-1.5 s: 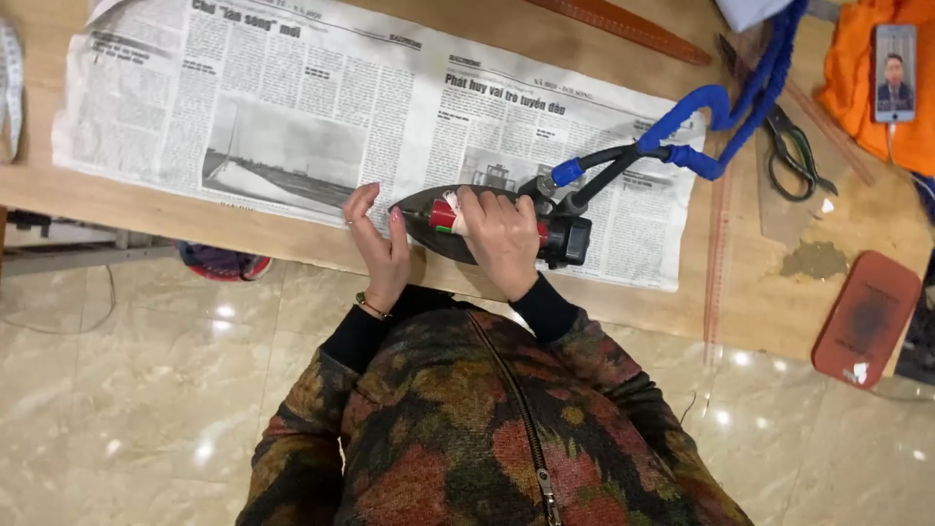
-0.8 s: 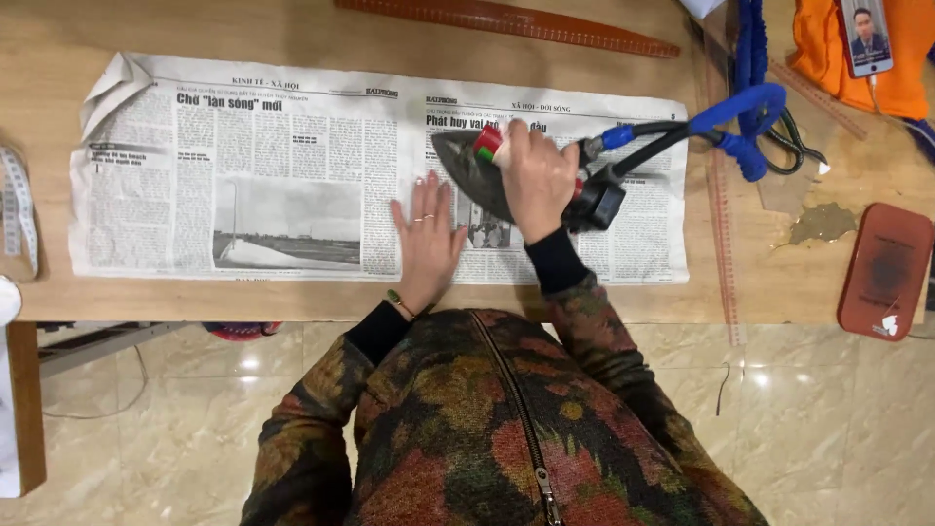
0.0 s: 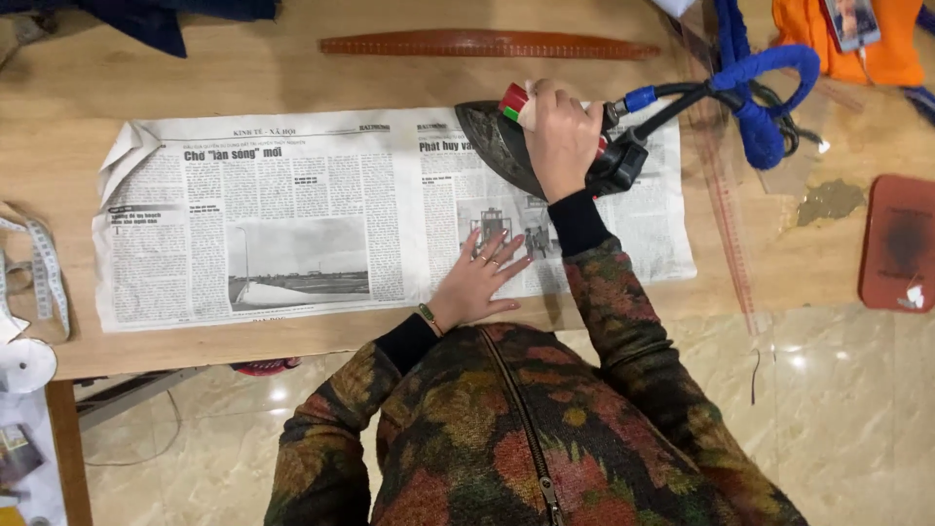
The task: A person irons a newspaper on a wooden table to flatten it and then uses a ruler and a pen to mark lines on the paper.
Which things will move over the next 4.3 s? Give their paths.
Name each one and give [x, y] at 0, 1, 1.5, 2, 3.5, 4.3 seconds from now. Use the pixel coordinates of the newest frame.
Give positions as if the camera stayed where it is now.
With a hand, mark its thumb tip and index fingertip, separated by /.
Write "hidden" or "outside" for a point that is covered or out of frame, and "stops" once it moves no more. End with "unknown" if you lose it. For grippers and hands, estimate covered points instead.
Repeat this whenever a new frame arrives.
steam iron with red handle and blue hose: [541, 143] [670, 137] [651, 160] [628, 251] [649, 208] [669, 259]
left hand: [523, 306]/[534, 255] [525, 303]/[538, 259] [527, 302]/[537, 257] [531, 296]/[533, 244] [494, 268]/[485, 227] [495, 269]/[485, 226]
right hand: [537, 111]/[545, 93] [683, 93]/[699, 83] [655, 117]/[674, 111] [643, 226]/[638, 223] [626, 183]/[652, 186] [651, 250]/[670, 256]

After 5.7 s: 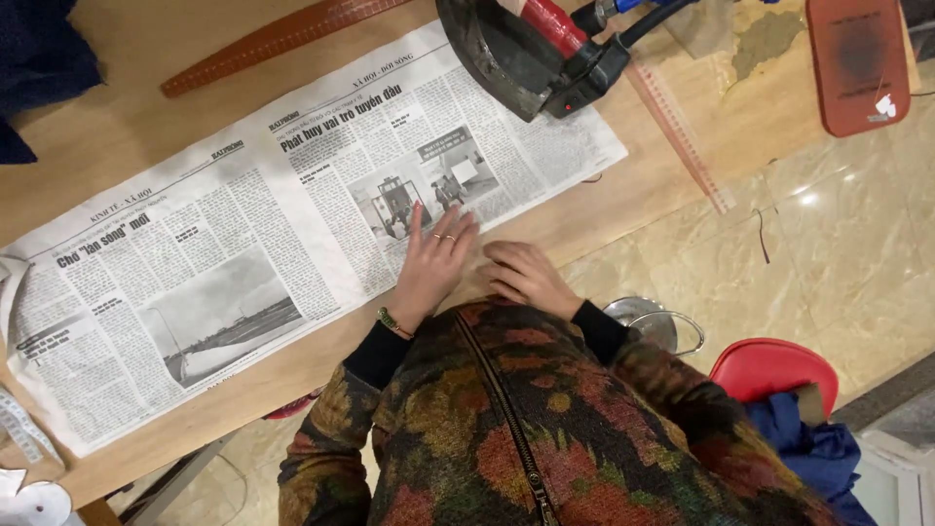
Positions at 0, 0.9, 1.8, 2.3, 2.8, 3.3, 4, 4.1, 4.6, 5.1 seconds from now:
steam iron with red handle and blue hose: [529, 47] [529, 47] [524, 140] [556, 26] [510, 137] [444, 208] [355, 143] [349, 133] [331, 107] [349, 236]
left hand: [469, 238]/[479, 227] [482, 246]/[474, 201] [467, 226]/[434, 176] [469, 229]/[436, 179] [452, 216]/[415, 174] [375, 227]/[344, 202] [280, 331]/[220, 337] [271, 346]/[215, 358] [251, 362]/[209, 373] [259, 355]/[209, 380]
right hand: [486, 282]/[480, 269] [545, 66]/[583, 4] [505, 126]/[518, 73] outside [488, 119]/[494, 75] [442, 201]/[412, 181] [335, 114]/[309, 98] [334, 108]/[303, 85] [292, 78]/[267, 46] [338, 232]/[301, 224]

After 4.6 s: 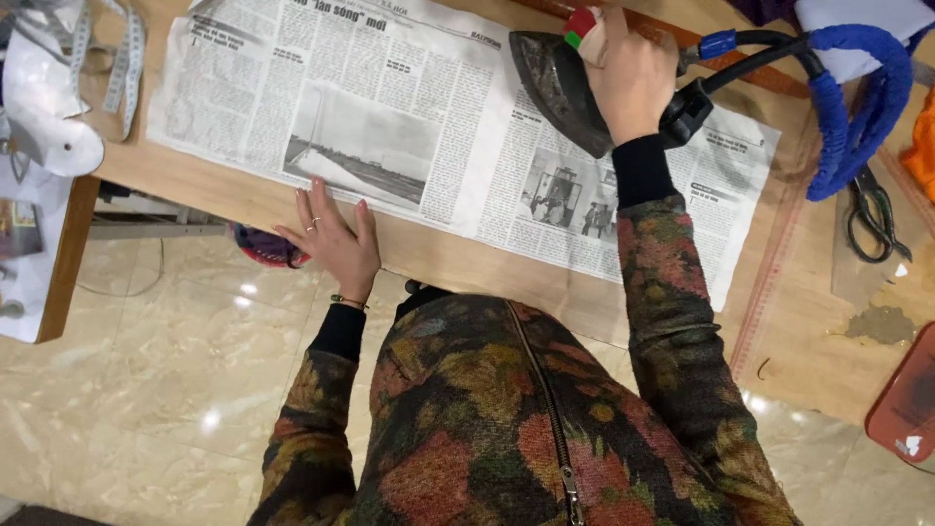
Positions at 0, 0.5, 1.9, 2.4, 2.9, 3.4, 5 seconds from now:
steam iron with red handle and blue hose: [596, 88] [529, 184] [498, 123] [544, 59] [530, 179] [542, 206] hidden
left hand: [361, 201]/[321, 178] [364, 201]/[313, 183] [350, 204]/[306, 188] [349, 204]/[309, 187] [429, 195]/[403, 166] [465, 184]/[445, 150] [534, 204]/[519, 153]
right hand: [590, 43]/[608, 8] [520, 173]/[510, 144] [504, 82]/[490, 61] [537, 9]/outside [527, 164]/[520, 140] [536, 193]/[533, 180] unknown

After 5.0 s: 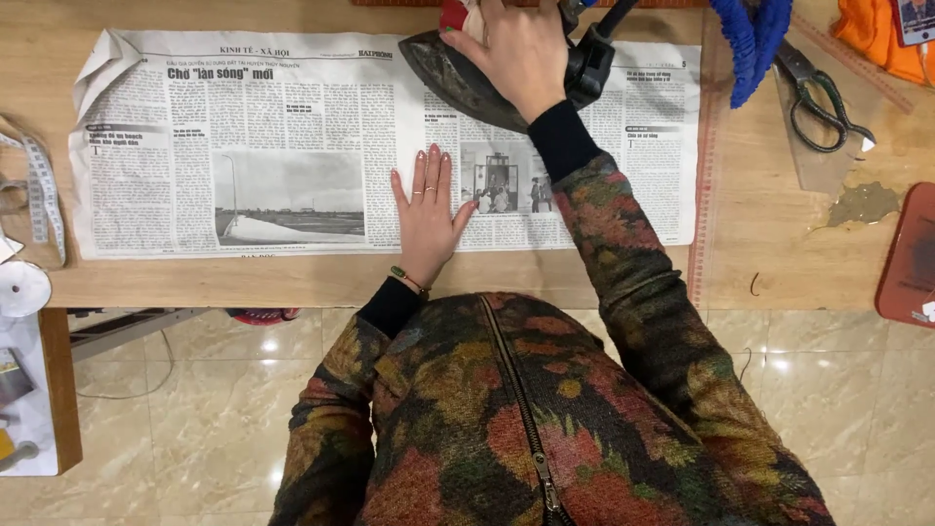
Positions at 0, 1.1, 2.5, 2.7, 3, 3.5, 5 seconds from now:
steam iron with red handle and blue hose: hidden [593, 81] hidden [681, 97] [676, 153] [696, 231] [577, 154]
left hand: [478, 200]/[446, 155] [478, 199]/[441, 153] [543, 254]/[531, 201] [558, 259]/[555, 210] [575, 243]/[564, 191] [559, 212]/[531, 165] [505, 229]/[459, 199]

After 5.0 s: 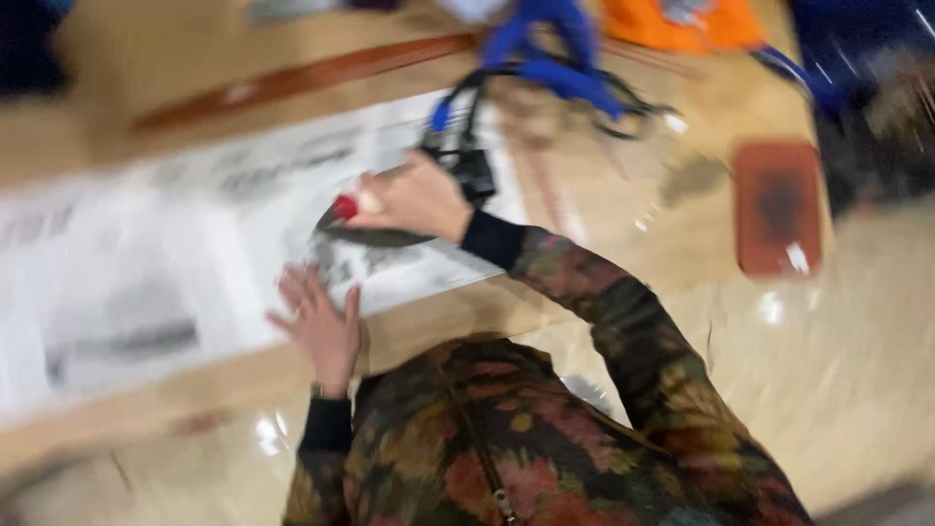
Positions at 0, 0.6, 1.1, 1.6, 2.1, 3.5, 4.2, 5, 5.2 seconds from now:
steam iron with red handle and blue hose: [397, 205] [205, 256] [97, 284] [43, 260] outside outside outside outside outside
newspaper sheet: [205, 256] [205, 256] [205, 256] [205, 256] [205, 256] [222, 235] [199, 230] [205, 225] [207, 224]
left hand: [358, 287]/[308, 267] [167, 336]/[105, 333] [114, 363]/[48, 373] [117, 351]/[56, 364] outside outside outside outside outside
right hand: [348, 226]/[366, 181] [157, 275]/[192, 231] [42, 306]/[78, 259] outside/[13, 232] outside outside outside outside outside

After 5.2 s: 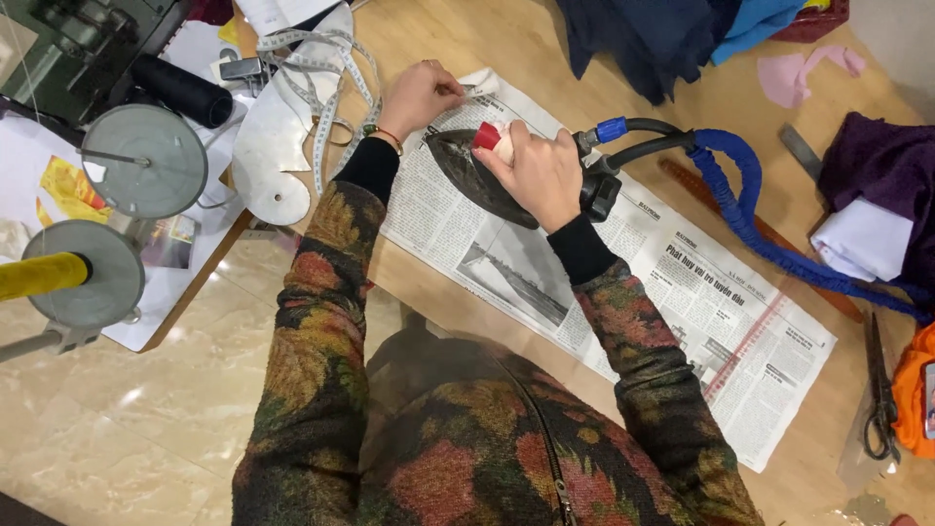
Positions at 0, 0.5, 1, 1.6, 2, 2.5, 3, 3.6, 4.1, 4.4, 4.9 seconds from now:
steam iron with red handle and blue hose: [511, 172] [512, 163] [517, 140] [511, 116] [467, 194] [447, 250] [461, 205] [531, 115] [522, 195] [522, 294] [598, 256]
left hand: [467, 98]/[462, 97] [450, 72]/[461, 55] [444, 62]/[452, 27] [457, 268]/[440, 229] [435, 273]/[396, 242] [360, 251]/[352, 239] [432, 285]/[406, 250] [436, 301]/[422, 264] [434, 295]/[417, 257] [443, 272]/[426, 240] [487, 260]/[463, 219]
right hand: [474, 151]/[516, 139] [473, 136]/[517, 126] [479, 110]/[527, 105] [479, 64]/[522, 74] [425, 173]/[468, 158] [401, 243]/[439, 224] [411, 188]/[453, 163] [500, 56]/[540, 57] [481, 169]/[525, 148] [485, 291]/[519, 274] [565, 233]/[603, 225]

